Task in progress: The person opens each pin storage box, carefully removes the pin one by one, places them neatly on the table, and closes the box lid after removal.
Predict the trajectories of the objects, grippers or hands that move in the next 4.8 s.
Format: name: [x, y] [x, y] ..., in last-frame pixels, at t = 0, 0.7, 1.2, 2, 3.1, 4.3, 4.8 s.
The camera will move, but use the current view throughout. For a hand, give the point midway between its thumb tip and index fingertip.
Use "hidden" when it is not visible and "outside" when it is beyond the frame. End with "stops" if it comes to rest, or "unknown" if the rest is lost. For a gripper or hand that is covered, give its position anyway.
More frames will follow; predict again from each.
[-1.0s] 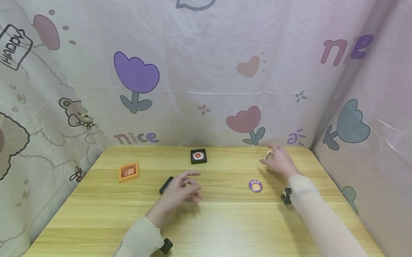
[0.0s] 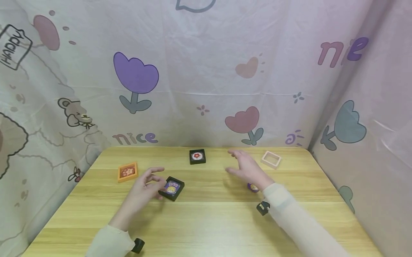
black hinged display box with clear windows: [172, 188] [172, 188] [172, 188] [172, 192] [180, 193] [188, 188] [195, 190]
round purple pin with yellow cartoon: [171, 188] [171, 188] [171, 188] [173, 193] [182, 193] [190, 187] [196, 189]
left hand: [159, 176] [150, 185] [153, 191] [158, 195] [170, 194] [178, 188] [185, 191]
right hand: [224, 161] [194, 181] [180, 189] [173, 198] [182, 198] [189, 194] [191, 192]

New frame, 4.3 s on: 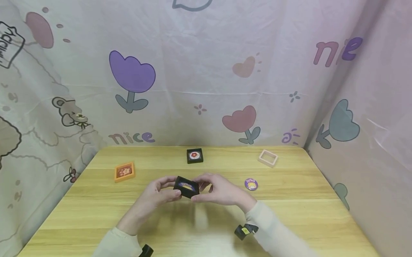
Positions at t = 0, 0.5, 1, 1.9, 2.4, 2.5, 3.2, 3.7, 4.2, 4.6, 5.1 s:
black hinged display box with clear windows: [187, 187] [194, 188] [197, 189] [201, 188] [202, 185] [202, 185] [200, 184] [197, 183] stops
round purple pin with yellow cartoon: [187, 186] [194, 188] [197, 190] [202, 188] [203, 185] [203, 185] hidden hidden hidden hidden [201, 182]
left hand: [175, 187] [183, 190] [186, 191] [190, 188] [191, 186] [192, 185] [193, 184] [191, 182] [189, 182] [188, 181] [188, 178]
right hand: [186, 193] [189, 191] [191, 192] [196, 190] [197, 188] [197, 188] [198, 183] [197, 182] [197, 185] [198, 182] [198, 178]

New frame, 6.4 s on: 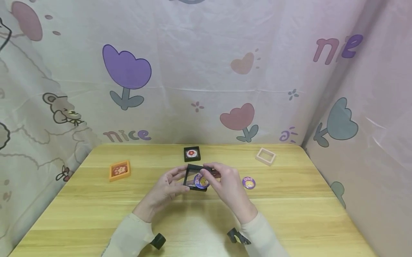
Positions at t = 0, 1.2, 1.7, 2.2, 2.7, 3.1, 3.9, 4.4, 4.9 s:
black hinged display box with clear windows: [197, 178] [199, 175] [199, 177] [197, 178] [194, 181] [193, 182] [190, 182] stops
round purple pin with yellow cartoon: [202, 181] [203, 183] [203, 186] [201, 188] [197, 193] [196, 194] [191, 192] stops
right hand: [197, 170] [199, 155] [198, 157] [198, 157] [194, 161] [193, 164] [190, 166] [197, 180] [193, 195]

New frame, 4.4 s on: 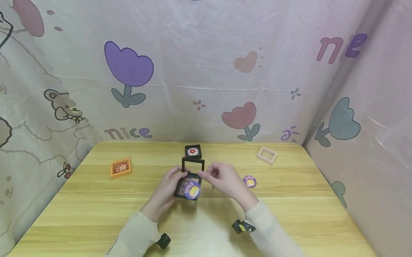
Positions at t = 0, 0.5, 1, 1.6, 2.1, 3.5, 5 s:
round purple pin with yellow cartoon: [192, 190] [192, 190] [192, 191] [195, 187] [217, 175] [229, 174] [232, 175]
right hand: [198, 179] [194, 193] [194, 194] [197, 190] [218, 177] [232, 178] [213, 168]

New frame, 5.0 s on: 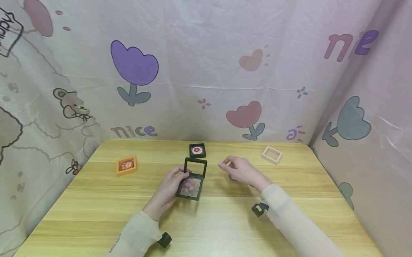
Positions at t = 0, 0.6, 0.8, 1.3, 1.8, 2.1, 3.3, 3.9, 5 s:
black hinged display box with clear windows: [192, 179] [196, 181] [198, 182] [198, 184] [198, 183] [198, 183] [200, 182] [202, 180] [204, 181]
left hand: [185, 175] [190, 176] [190, 177] [187, 175] [188, 173] [190, 174] [192, 182] [193, 180] [195, 184]
right hand: [217, 167] [204, 166] [203, 169] [202, 176] [201, 182] [200, 184] [203, 185] stops

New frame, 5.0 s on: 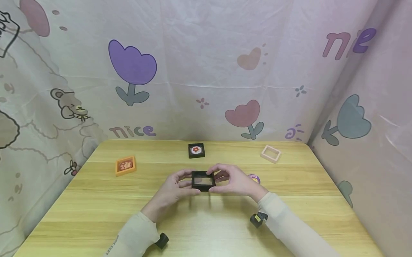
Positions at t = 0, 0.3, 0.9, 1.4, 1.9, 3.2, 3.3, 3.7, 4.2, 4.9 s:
black hinged display box with clear windows: [203, 181] [204, 180] [204, 179] [203, 180] [203, 179] [206, 173] [209, 169] [227, 150] [238, 150] [240, 150]
right hand: [204, 184] [205, 183] [204, 180] [204, 175] [207, 175] [205, 176] [208, 172] [225, 152] [237, 153] [240, 153]

